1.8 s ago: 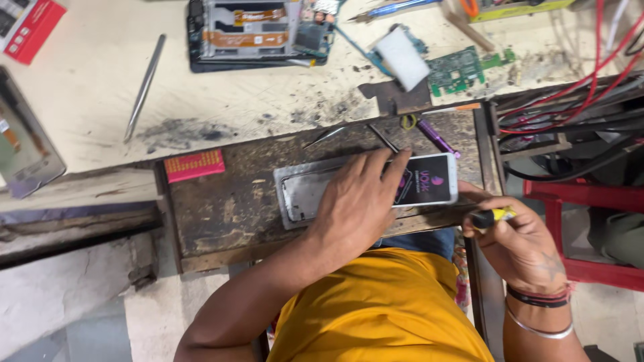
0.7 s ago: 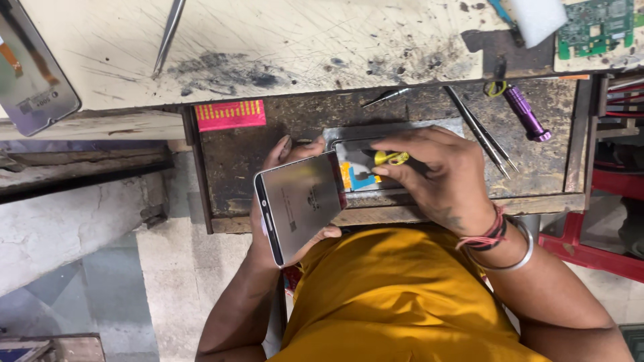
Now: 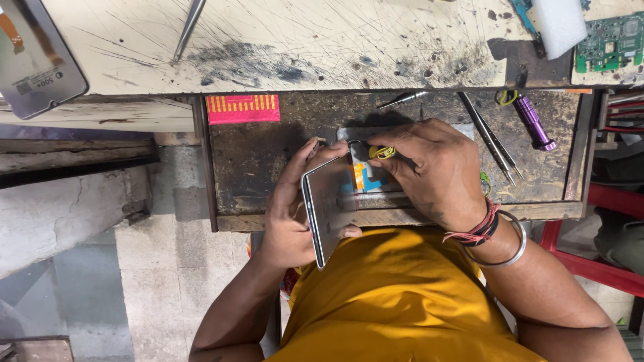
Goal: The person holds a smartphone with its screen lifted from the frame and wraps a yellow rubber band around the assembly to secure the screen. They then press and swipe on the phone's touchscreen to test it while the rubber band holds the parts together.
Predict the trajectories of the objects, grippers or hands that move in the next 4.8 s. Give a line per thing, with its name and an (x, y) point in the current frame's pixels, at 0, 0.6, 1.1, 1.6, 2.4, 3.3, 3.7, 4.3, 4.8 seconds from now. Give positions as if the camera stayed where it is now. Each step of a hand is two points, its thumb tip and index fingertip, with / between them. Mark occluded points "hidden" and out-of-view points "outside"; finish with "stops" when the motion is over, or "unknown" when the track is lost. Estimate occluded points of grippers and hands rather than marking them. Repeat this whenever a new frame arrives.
yellow glue tube: (380, 152) (380, 153) (380, 151) (383, 151) (392, 150) (410, 150) (417, 149) (424, 150) (432, 149)
right hand: (375, 167)/(375, 141) (373, 166)/(376, 142) (372, 167)/(376, 142) (374, 167)/(380, 143) (380, 166)/(388, 141) (396, 164)/(404, 140) (403, 164)/(411, 141) (410, 164)/(420, 141) (415, 163)/(427, 141)

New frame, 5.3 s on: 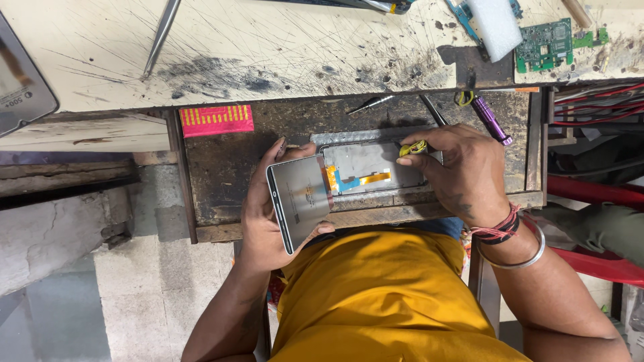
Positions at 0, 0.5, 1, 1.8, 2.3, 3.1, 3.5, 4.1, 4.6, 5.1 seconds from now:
yellow glue tube: (413, 148) (422, 147) (430, 147) (441, 147) (445, 148) (446, 155) (446, 155) (442, 157) (445, 158) (446, 165)
right hand: (400, 163)/(408, 140) (409, 162)/(418, 139) (416, 161)/(425, 138) (428, 158)/(436, 139) (432, 158)/(441, 140) (432, 165)/(440, 146) (431, 167)/(440, 147) (430, 169)/(438, 148) (431, 169)/(439, 150) (432, 177)/(441, 156)

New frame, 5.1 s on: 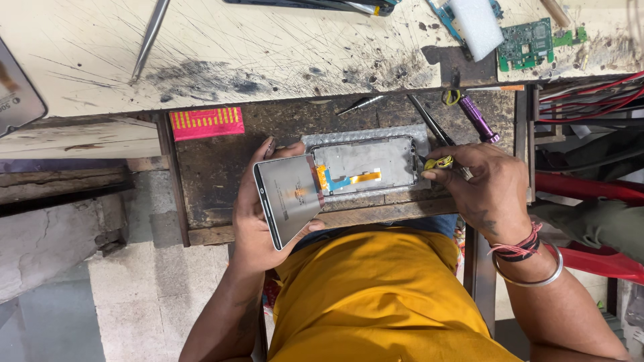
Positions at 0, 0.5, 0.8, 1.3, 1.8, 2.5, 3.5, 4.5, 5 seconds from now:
yellow glue tube: (439, 163) (439, 164) (439, 167) (439, 170) (441, 180) (440, 185) (440, 190) (445, 182) (439, 189)
right hand: (425, 175)/(434, 154) (427, 174)/(434, 155) (426, 178)/(434, 157) (427, 183)/(435, 161) (429, 193)/(437, 171) (426, 197)/(435, 176) (427, 205)/(436, 182) (432, 196)/(440, 177) (426, 204)/(425, 182)

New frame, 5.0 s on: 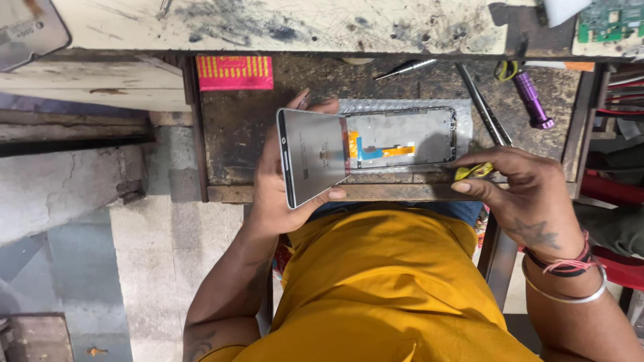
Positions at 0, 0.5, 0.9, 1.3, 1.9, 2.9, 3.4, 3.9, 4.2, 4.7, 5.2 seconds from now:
yellow glue tube: (474, 172) (382, 170) (376, 167) (375, 168) (379, 167) (379, 166) (376, 166) (381, 165) (383, 165) (390, 163) (398, 163)
right hand: (456, 187)/(458, 164) (379, 188)/(370, 163) (375, 185)/(365, 160) (372, 186)/(366, 163) (377, 186)/(370, 161) (377, 184)/(372, 162) (374, 185)/(369, 162) (378, 183)/(371, 161) (381, 185)/(374, 161) (388, 185)/(381, 159) (393, 185)/(388, 158)

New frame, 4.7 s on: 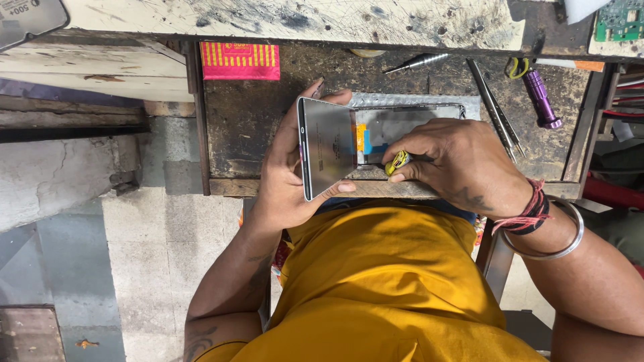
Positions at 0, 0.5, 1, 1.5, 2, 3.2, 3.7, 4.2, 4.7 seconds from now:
white-edged smartphone screen with flex cable: (327, 146) (325, 146) (321, 145) (320, 144) (317, 145) stops
yellow glue tube: (397, 162) (406, 162) (416, 160) (429, 158) (440, 159) (464, 157) (469, 157) (475, 155) (483, 154)
left hand: (362, 193)/(315, 91) (361, 194)/(314, 92) (357, 193)/(318, 100) (357, 192)/(320, 103) (356, 192)/(309, 97) (354, 192)/(308, 96) (352, 191)/(304, 94) stops
right hand: (394, 183)/(388, 157) (399, 184)/(395, 156) (410, 182)/(405, 153) (423, 182)/(419, 153) (434, 178)/(429, 150) (456, 175)/(451, 149) (458, 179)/(459, 148) (472, 170)/(465, 145) (481, 166)/(475, 141)

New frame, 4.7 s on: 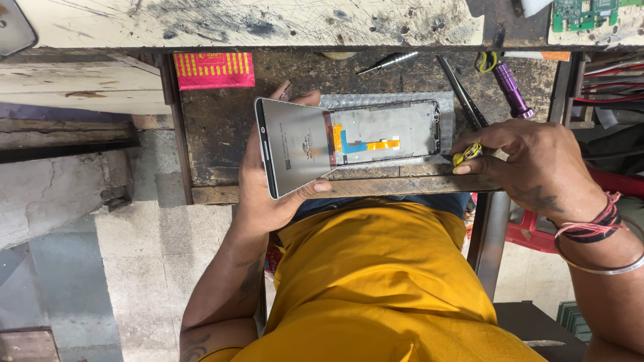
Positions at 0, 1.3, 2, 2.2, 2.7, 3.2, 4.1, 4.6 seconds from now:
white-edged smartphone screen with flex cable: (295, 146) (286, 144) (301, 127) (306, 120) (309, 105) (309, 112) (319, 135) (323, 112)
yellow glue tube: (467, 154) (606, 98) outside outside outside stops
left hand: (333, 191)/(283, 96) (325, 179)/(277, 91) (329, 163)/(287, 84) (331, 158)/(291, 79) (334, 147)/(299, 68) (332, 154)/(297, 72) (347, 175)/(299, 78) (344, 160)/(304, 65)
right hand: (467, 166)/(461, 141) (554, 112)/(592, 79) outside outside (462, 110)/(475, 86) (408, 135)/(409, 124) (352, 149)/(355, 138) (347, 126)/(342, 116)

